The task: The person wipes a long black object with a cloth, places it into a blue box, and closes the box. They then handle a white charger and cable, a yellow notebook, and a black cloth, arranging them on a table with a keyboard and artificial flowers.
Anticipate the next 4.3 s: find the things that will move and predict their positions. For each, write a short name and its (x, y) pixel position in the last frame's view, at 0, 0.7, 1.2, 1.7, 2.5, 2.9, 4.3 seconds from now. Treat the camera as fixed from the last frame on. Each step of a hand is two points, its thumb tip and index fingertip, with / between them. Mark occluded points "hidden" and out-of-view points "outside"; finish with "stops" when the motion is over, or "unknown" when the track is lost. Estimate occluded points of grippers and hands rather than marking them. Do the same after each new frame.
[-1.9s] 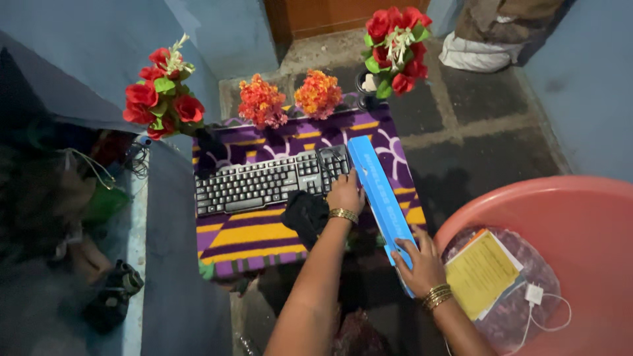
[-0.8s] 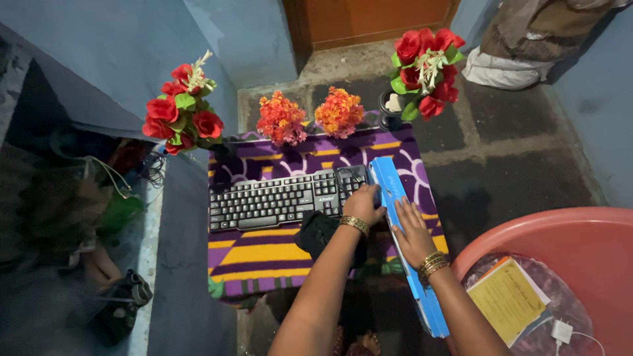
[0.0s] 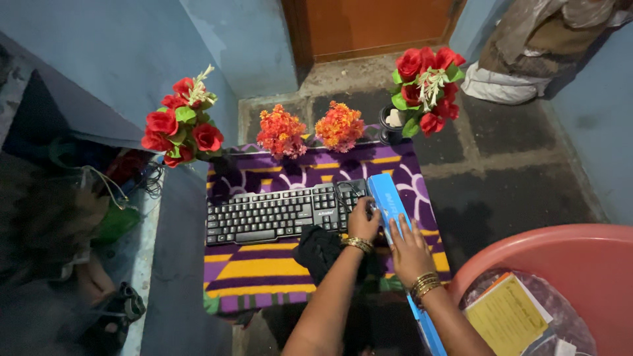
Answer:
long blue soundbar box: (404, 259) (405, 256) (406, 257) (406, 256) (403, 246) (397, 245) (396, 260)
left hand: (379, 211)/(373, 200) (381, 212)/(375, 205) (383, 212)/(375, 208) (373, 209)/(356, 202) (387, 240)/(370, 214) (400, 295)/(388, 279) (378, 296)/(398, 302)
right hand: (393, 245)/(391, 219) (392, 244)/(392, 218) (394, 245)/(391, 221) (394, 247)/(390, 221) (410, 263)/(409, 245) (412, 316)/(430, 282) (410, 303)/(408, 293)

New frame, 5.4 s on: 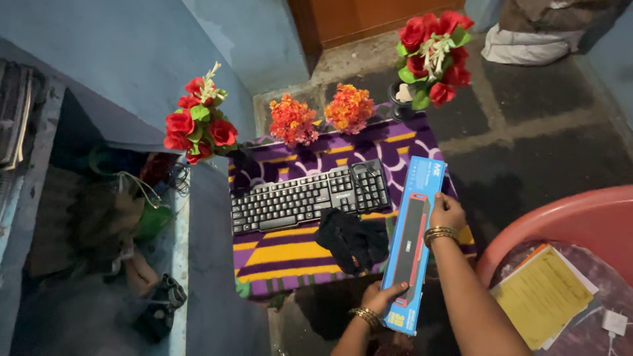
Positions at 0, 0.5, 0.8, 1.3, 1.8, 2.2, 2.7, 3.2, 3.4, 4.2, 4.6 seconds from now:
long blue soundbar box: (413, 240) (410, 238) (408, 235) (422, 238) (431, 221) (428, 217) (431, 216) (432, 215) (432, 211) (424, 205) (424, 205)
black cloth: (352, 239) (352, 239) (352, 239) (352, 239) (352, 239) (352, 239) (352, 239) (352, 239) (352, 239) (313, 256) (267, 270)
left hand: (404, 284)/(403, 286) (399, 280)/(396, 285) (397, 275)/(387, 283) (413, 287)/(392, 268) (438, 289)/(417, 250) (438, 280)/(417, 246) (434, 276)/(418, 240) (439, 277)/(419, 244) (424, 269)/(411, 244) (306, 313)/(291, 287) (302, 323)/(291, 293)
right hand: (438, 195)/(441, 196) (436, 201)/(438, 204) (422, 276)/(427, 271) (430, 288)/(434, 284) (457, 274)/(462, 267) (457, 266)/(460, 260) (458, 264)/(461, 259) (462, 263)/(467, 259) (458, 260)/(471, 254) (340, 273)/(345, 241) (312, 277)/(314, 249)

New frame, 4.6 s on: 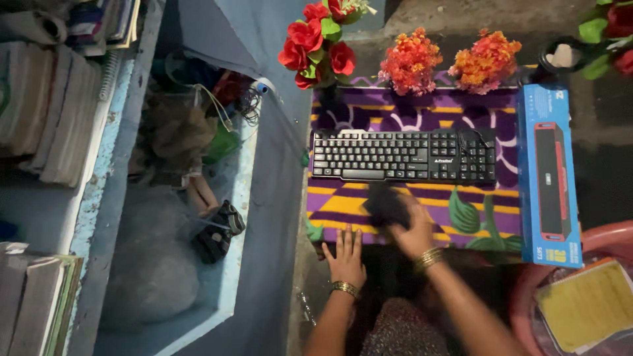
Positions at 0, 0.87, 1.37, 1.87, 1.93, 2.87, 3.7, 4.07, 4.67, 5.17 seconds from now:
black cloth: (386, 206) (446, 207) (402, 239) (400, 249) (403, 249) (495, 315) (517, 317) (520, 253) (508, 241) (503, 214)
left hand: (361, 265)/(356, 236) (368, 252)/(358, 237) (399, 232)/(384, 222) (374, 222)/(375, 217) (382, 222)/(384, 218) (496, 299)/(487, 281) (545, 355)/(515, 302) (541, 298)/(524, 249) (510, 282)/(525, 235) (562, 320)/(570, 288)
right hand: (391, 226)/(400, 199) (437, 218)/(470, 208) (399, 252)/(419, 230) (427, 248)/(427, 237) (423, 252)/(426, 237) (534, 314)/(525, 306) (552, 333)/(544, 321) (545, 283)/(544, 273) (518, 277)/(558, 271) (553, 304)/(587, 302)

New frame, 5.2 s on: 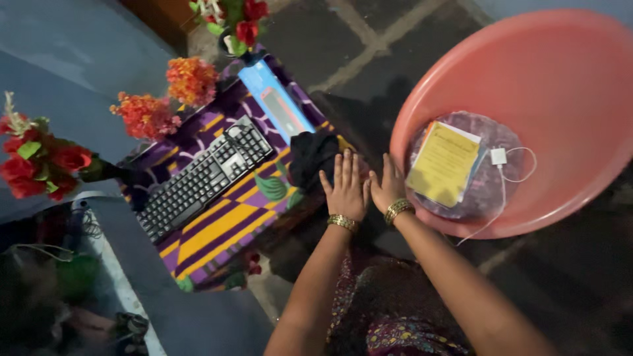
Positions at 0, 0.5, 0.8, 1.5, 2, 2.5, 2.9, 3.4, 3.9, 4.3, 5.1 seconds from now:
white charger with cable: (498, 156) (498, 156) (498, 156) (498, 156) (498, 156) (498, 156) (498, 156) (496, 162) (507, 153) (513, 141) (448, 143)
left hand: (367, 180)/(353, 156) (436, 206)/(424, 183) (465, 206)/(460, 181) (482, 197)/(485, 178) (480, 192)/(480, 177) (469, 185)/(470, 171) (464, 186)/(464, 172) (459, 192)/(466, 174) (477, 178)/(480, 162) (494, 159)/(479, 152) (416, 124)/(437, 129)
right hand: (372, 174)/(387, 154) (455, 207)/(480, 192) (475, 219)/(504, 209) (496, 204)/(523, 205) (481, 201)/(502, 197) (483, 189)/(496, 187) (493, 189)/(509, 178) (481, 186)/(481, 185) (491, 176)/(492, 172) (523, 143)/(519, 141) (494, 110)/(484, 116)

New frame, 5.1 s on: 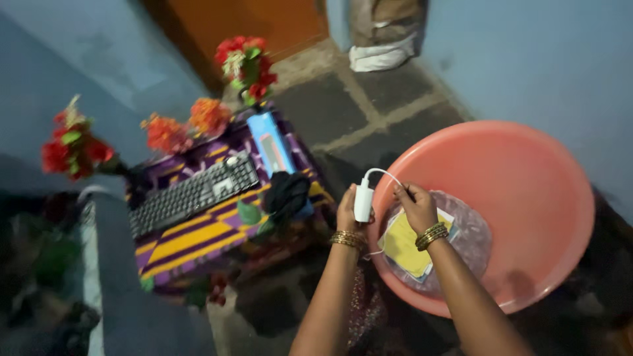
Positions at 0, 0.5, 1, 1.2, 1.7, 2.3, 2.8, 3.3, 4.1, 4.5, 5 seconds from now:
white charger with cable: (363, 203) (260, 207) (213, 179) (190, 170) (167, 144) (154, 128) (161, 146) (170, 150) (143, 140) (155, 139) (154, 131)
left hand: (351, 187)/(365, 193) (241, 197)/(258, 195) (200, 174)/(213, 171) (196, 169)/(201, 167) (178, 150)/(189, 153) (154, 133)/(167, 132) (152, 141)/(165, 143) (163, 151)/(166, 146) (150, 140)/(151, 146) (159, 142)/(166, 148) (149, 131)/(163, 138)
right hand: (397, 188)/(395, 191) (309, 196)/(309, 192) (245, 177)/(244, 163) (212, 169)/(213, 154) (190, 166)/(192, 170) (191, 159)/(198, 168) (187, 142)/(191, 140) (181, 129)/(194, 138) (167, 146)/(173, 159) (182, 160)/(186, 171) (186, 166)/(188, 172)

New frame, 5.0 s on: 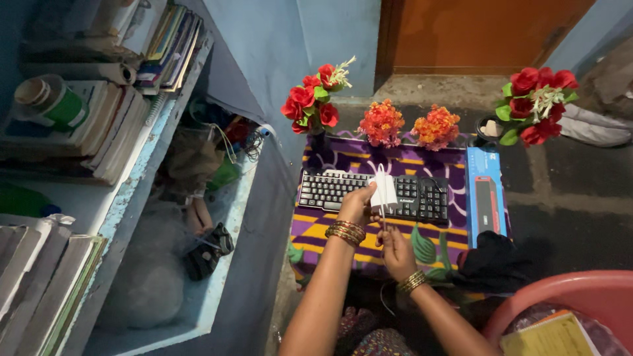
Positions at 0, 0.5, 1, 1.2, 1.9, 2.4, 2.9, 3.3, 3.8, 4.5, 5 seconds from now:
white charger with cable: (383, 190) (392, 192) (399, 216) (395, 221) (390, 209) (386, 199) (383, 194) (385, 195) (402, 214) (396, 219) (384, 201)
left hand: (374, 183)/(380, 194) (380, 183)/(390, 190) (396, 213)/(392, 211) (394, 220)/(385, 216) (387, 207)/(377, 203) (384, 198)/(373, 199) (374, 190)/(375, 198) (371, 187)/(380, 196) (392, 203)/(387, 213) (393, 219)/(386, 215) (382, 205)/(371, 198)
right hand: (385, 233)/(379, 235) (396, 226)/(396, 222) (414, 204)/(420, 205) (413, 198)/(418, 201) (410, 196)/(411, 206) (402, 219)/(398, 231) (393, 226)/(387, 238) (395, 222)/(393, 218) (414, 220)/(411, 212) (425, 205)/(419, 204) (414, 210)/(406, 211)

